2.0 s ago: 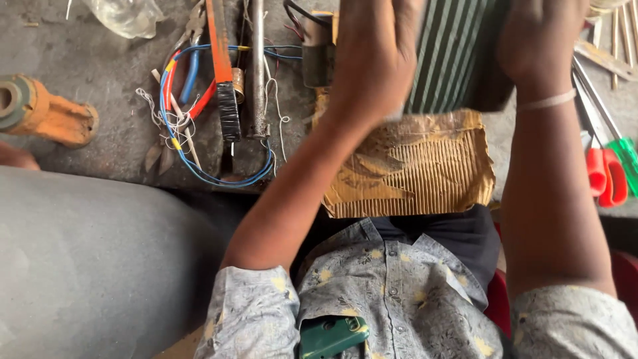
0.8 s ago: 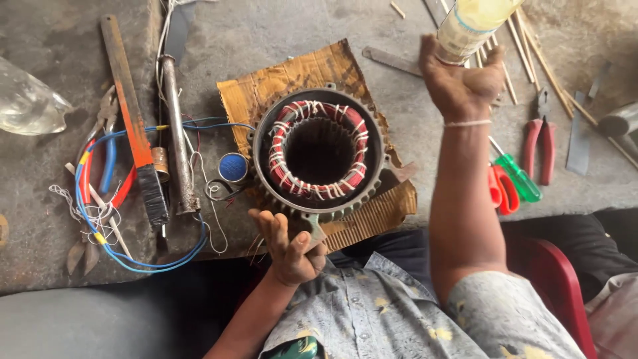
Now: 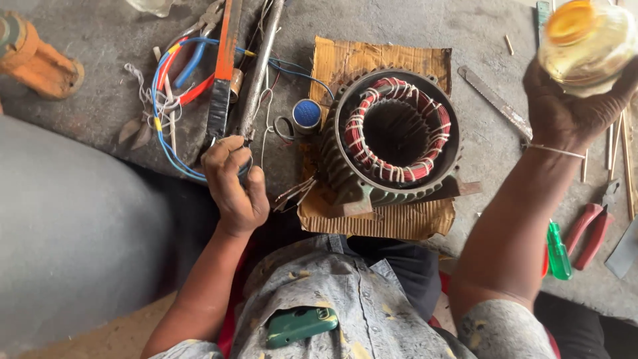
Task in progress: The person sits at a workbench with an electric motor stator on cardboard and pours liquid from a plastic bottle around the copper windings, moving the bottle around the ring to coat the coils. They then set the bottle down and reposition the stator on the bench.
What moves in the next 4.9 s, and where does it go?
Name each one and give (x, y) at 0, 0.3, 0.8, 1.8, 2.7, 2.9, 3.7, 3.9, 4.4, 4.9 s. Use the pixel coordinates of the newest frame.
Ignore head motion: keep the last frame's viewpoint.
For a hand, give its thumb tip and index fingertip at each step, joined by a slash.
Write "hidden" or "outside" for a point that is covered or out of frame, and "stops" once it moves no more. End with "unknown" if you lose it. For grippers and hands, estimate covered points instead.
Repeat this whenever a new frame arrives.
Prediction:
labelled plastic bottle with orange cap: (586, 48) (567, 34) (494, 17) (442, 11) outside outside outside (422, 5) outside (470, 10)
left hand: (256, 166)/(248, 152) (260, 163)/(257, 149) (253, 166)/(256, 156) (255, 156)/(258, 145) stops
right hand: outside/(603, 29) (616, 31)/(554, 13) (520, 3)/outside (455, 14)/outside outside outside outside (429, 7)/outside outside (488, 8)/outside

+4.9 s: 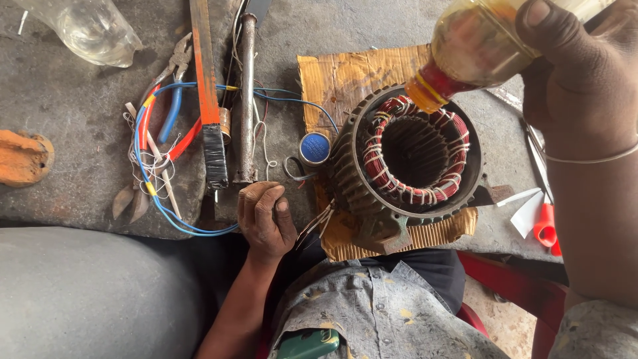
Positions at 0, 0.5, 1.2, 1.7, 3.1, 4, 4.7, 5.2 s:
labelled plastic bottle with orange cap: (503, 28) (463, 40) (465, 41) (475, 38) (482, 32) (483, 35) (482, 38) (491, 36)
right hand: (534, 29)/outside (480, 45)/outside (483, 47)/outside (490, 43)/outside (510, 24)/outside (509, 32)/outside (509, 34)/outside (524, 29)/outside

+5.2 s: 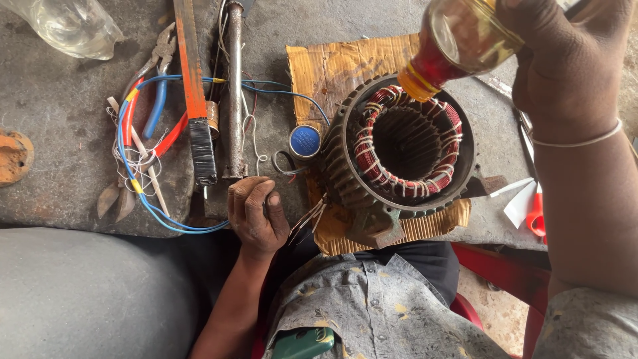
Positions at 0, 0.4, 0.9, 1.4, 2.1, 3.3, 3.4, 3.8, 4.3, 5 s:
labelled plastic bottle with orange cap: (483, 20) (483, 20) (484, 23) (498, 25) (519, 34) (532, 30) (538, 31) (548, 35) (542, 38) (533, 35)
right hand: (517, 12)/outside (514, 1)/outside (523, 11)/outside (536, 9)/outside (562, 19)/outside (586, 5)/(573, 2) (596, 12)/(585, 4) (609, 13)/outside (593, 19)/(588, 3) (576, 18)/(569, 2)

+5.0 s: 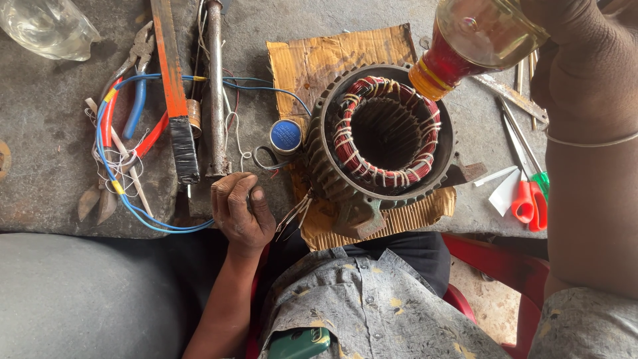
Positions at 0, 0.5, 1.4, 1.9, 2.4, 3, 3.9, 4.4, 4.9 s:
labelled plastic bottle with orange cap: (496, 22) (490, 23) (522, 28) (531, 32) (534, 37) (550, 42) (557, 54) (562, 46) (568, 34)
right hand: (535, 4)/outside (531, 1)/outside (576, 13)/outside (589, 22)/(568, 3) (596, 32)/(569, 9) (593, 48)/(566, 12) (598, 70)/(584, 21) (621, 48)/(582, 7) (634, 38)/(604, 20)

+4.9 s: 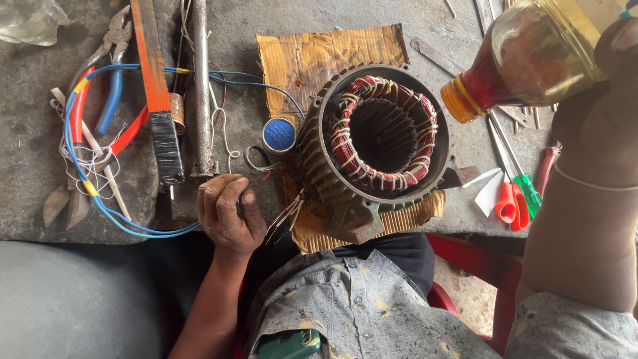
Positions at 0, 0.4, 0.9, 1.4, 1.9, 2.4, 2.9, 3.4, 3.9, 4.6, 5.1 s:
labelled plastic bottle with orange cap: (563, 42) (564, 49) (569, 55) (567, 64) (562, 56) (565, 58) (573, 86) (572, 76) (573, 74) (568, 84) (567, 95)
right hand: (628, 49)/(598, 30) (624, 45)/(577, 34) (623, 70)/(607, 23) (626, 76)/(600, 32) (620, 65)/(595, 31) (619, 72)/(590, 26) (617, 115)/(585, 56) (616, 107)/(596, 50) (614, 107)/(584, 50) (605, 117)/(589, 58) (603, 133)/(585, 67)

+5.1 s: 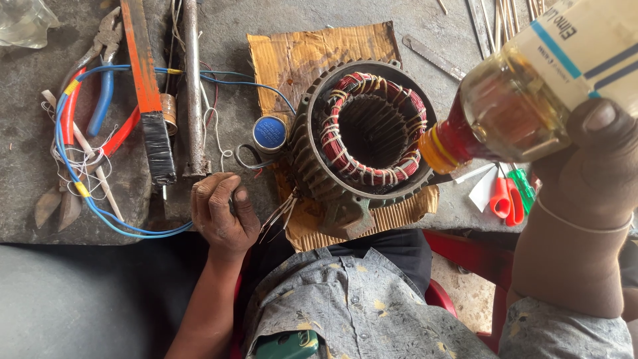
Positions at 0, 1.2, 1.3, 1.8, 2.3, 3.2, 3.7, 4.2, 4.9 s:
labelled plastic bottle with orange cap: (550, 85) (543, 83) (544, 83) (544, 83) (544, 90) (549, 78) (544, 63) (541, 61) (550, 51)
right hand: (585, 121)/(568, 57) (560, 116)/(584, 52) (559, 117)/(579, 53) (560, 116)/(577, 52) (555, 125)/(585, 56) (566, 112)/(595, 48) (562, 90)/(598, 33) (555, 87)/(598, 27) (571, 75)/(594, 30)

